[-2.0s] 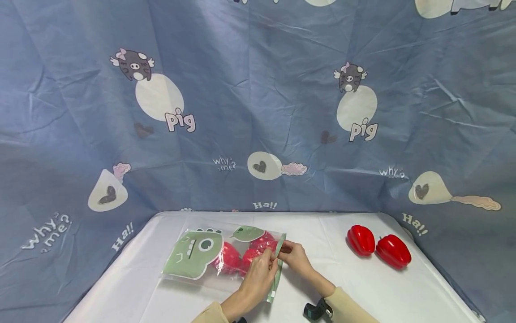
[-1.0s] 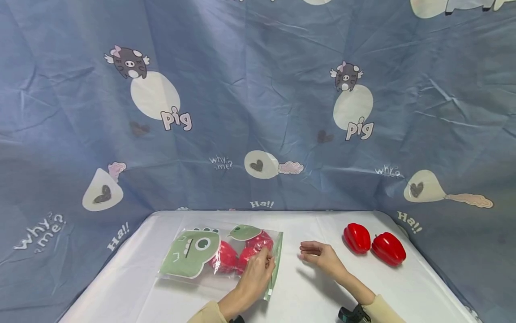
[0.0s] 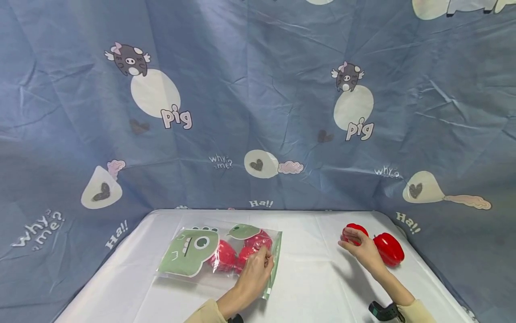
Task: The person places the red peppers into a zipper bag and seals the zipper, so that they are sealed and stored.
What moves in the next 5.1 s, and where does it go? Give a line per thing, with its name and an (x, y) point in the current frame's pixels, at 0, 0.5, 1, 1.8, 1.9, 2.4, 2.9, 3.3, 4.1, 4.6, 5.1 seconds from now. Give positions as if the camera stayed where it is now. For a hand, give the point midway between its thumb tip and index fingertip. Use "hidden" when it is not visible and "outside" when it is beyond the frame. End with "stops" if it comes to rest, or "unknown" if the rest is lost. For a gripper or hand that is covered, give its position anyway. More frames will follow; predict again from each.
red bell pepper: (356, 236) (355, 238) (355, 239) (354, 241) (353, 241) (351, 244) (348, 242) (343, 240) (317, 246) (295, 250) (286, 253)
right hand: (336, 235) (350, 230) (355, 232) (355, 236) (353, 237) (352, 246) (349, 243) (344, 240) (318, 245) (296, 250) (287, 252)

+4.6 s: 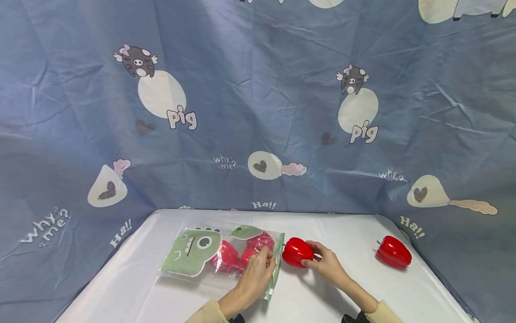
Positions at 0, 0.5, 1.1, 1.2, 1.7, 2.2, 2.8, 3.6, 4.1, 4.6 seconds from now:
red bell pepper: (298, 252) (289, 255) (280, 249) (277, 248) (263, 244) stops
right hand: (299, 252) (290, 253) (282, 251) (279, 250) (271, 250) (281, 250) (305, 257) (342, 257) (366, 249) (386, 244)

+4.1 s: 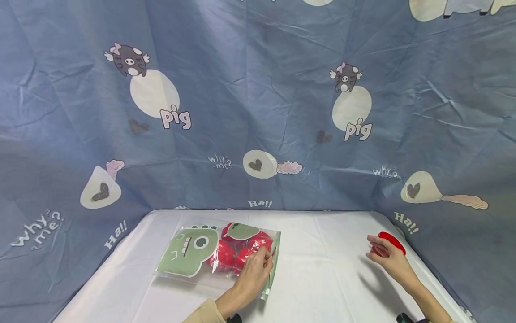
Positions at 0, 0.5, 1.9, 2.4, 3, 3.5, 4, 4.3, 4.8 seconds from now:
red bell pepper: (390, 246) (387, 247) (387, 248) (365, 245) (329, 249) (305, 253) (292, 254) (287, 254) (276, 249)
right hand: (361, 245) (381, 240) (391, 251) (370, 248) (333, 250) (308, 253) (295, 254) (289, 253) (277, 248)

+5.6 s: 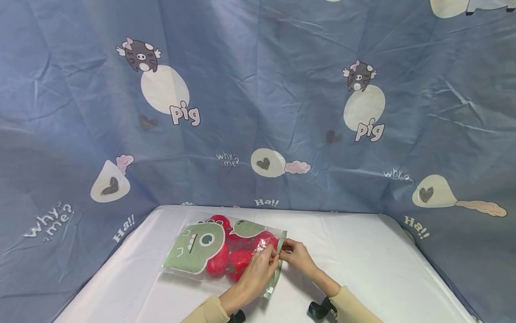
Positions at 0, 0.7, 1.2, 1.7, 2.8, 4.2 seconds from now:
left hand: (272, 258) (272, 259) (273, 261) (276, 271) (266, 300) (266, 302)
right hand: (270, 249) (271, 249) (278, 248) (282, 256) (268, 299) (271, 259)

